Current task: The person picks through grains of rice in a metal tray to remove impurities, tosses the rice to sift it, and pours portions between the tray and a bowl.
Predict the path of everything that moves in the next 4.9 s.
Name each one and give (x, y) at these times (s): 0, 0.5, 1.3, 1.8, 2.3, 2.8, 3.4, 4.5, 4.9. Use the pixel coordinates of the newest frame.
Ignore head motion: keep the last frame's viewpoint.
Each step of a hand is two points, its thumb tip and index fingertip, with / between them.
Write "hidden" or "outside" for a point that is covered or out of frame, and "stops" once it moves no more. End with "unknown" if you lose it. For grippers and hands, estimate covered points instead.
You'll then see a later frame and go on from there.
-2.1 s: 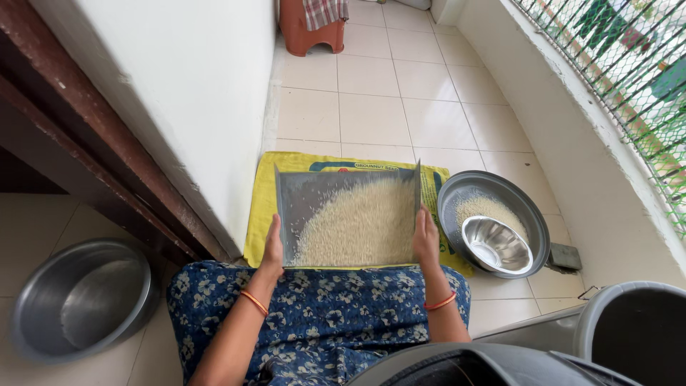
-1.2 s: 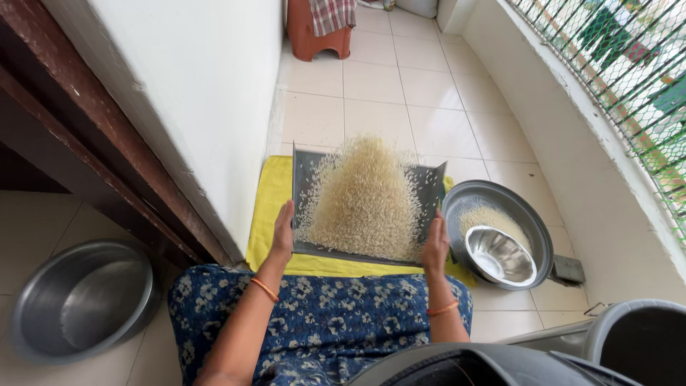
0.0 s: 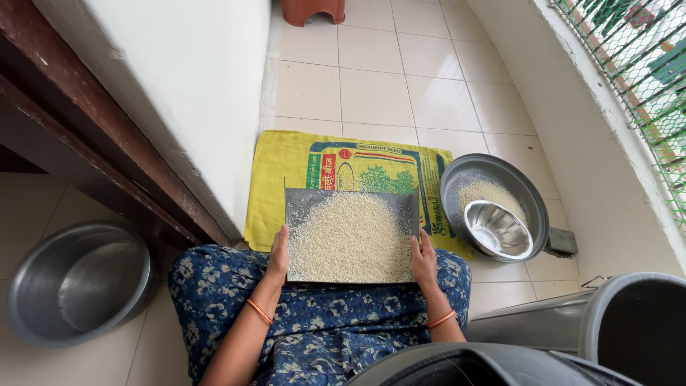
gray metal winnowing tray with rice: (352, 236) (348, 261) (353, 259) (354, 257) (357, 251) stops
left hand: (283, 227)/(287, 227) (284, 216)/(293, 215) (291, 221)/(295, 206) (291, 220)/(296, 207) (297, 209)/(303, 199) (295, 208)/(301, 198) stops
right hand: (412, 239)/(416, 227) (417, 264)/(424, 253) (328, 253)/(327, 237) (314, 298)/(312, 294) (373, 246)/(366, 241) (343, 229)/(338, 224) (316, 248)/(317, 245) (353, 236)/(345, 229) (353, 232)/(348, 227)

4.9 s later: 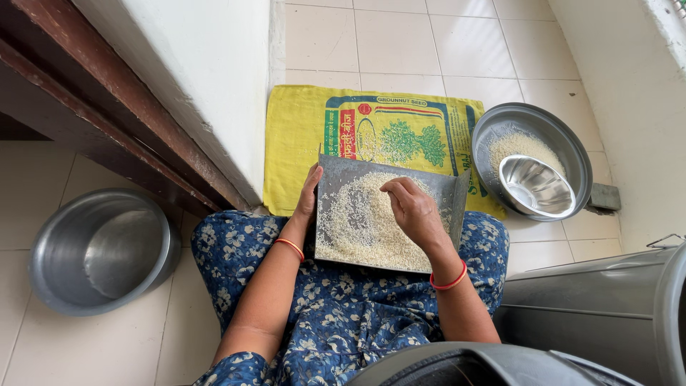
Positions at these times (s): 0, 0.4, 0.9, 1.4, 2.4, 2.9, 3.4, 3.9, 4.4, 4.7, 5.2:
right hand: (390, 195)/(385, 189) (340, 227)/(333, 221) (361, 262)/(358, 257) (393, 212)/(384, 206) (367, 220)/(371, 219) (368, 221)/(373, 221) (367, 221)/(371, 219) (366, 221)/(370, 221) (365, 221)/(371, 221) (383, 210)/(386, 205) (370, 228)/(375, 228)

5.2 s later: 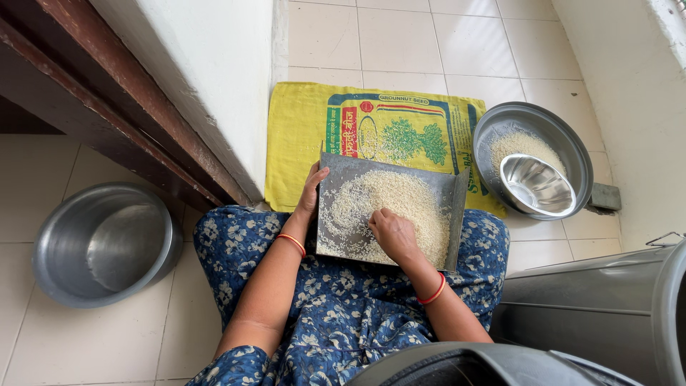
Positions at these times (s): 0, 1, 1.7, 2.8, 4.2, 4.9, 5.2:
right hand: (370, 224)/(375, 224) (368, 224)/(365, 222) (359, 222)/(365, 223) (401, 189)/(356, 181) (393, 185)/(349, 178) (370, 238)/(366, 217) (405, 246)/(395, 241)

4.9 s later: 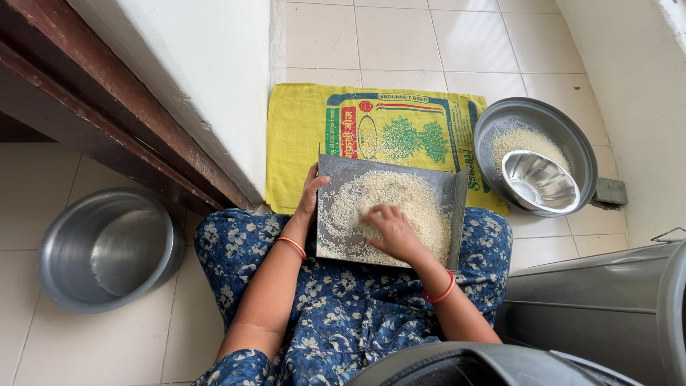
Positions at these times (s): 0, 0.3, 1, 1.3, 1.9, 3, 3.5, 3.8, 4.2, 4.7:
right hand: (370, 239)/(365, 218) (406, 246)/(395, 241) (402, 209)/(398, 200) (397, 219)/(397, 212) (373, 216)/(378, 216) (402, 207)/(399, 195) (408, 206)/(408, 196) (387, 217)/(376, 203) (419, 204)/(416, 192) (415, 212)/(418, 208)

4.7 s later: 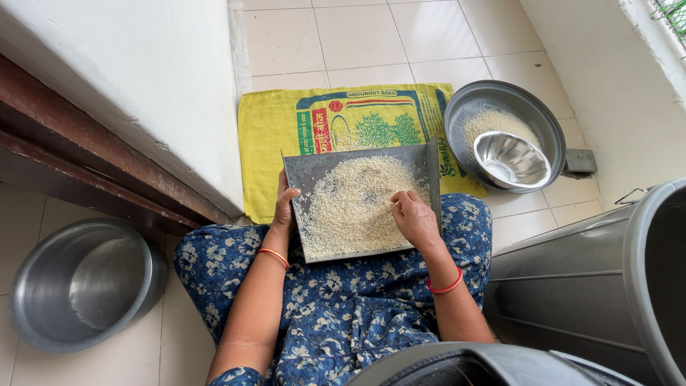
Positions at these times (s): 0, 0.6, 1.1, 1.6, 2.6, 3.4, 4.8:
right hand: (392, 207)/(394, 202) (343, 215)/(336, 197) (406, 199)/(405, 190) (362, 218)/(363, 215) (367, 212)/(370, 213) (360, 211)/(344, 189) (336, 250)/(326, 242)

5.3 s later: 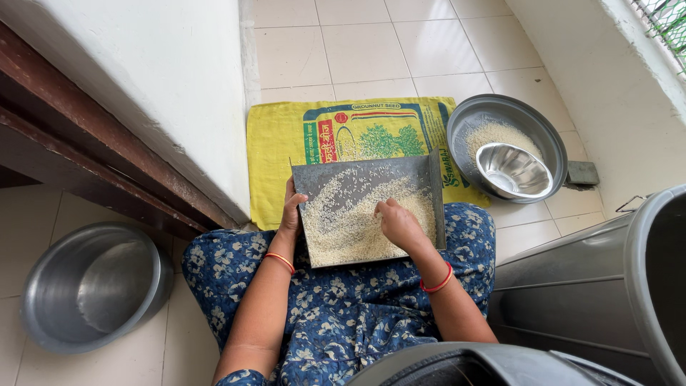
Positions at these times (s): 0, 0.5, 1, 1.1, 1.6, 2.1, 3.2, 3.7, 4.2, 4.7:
right hand: (387, 216)/(379, 211) (388, 196)/(383, 189) (355, 200)/(358, 199) (351, 199)/(356, 198) (355, 200)/(360, 200) (361, 199)/(355, 197) (339, 229)/(335, 234) (471, 140)/(462, 133) (362, 214)/(366, 197) (377, 216)/(375, 206)

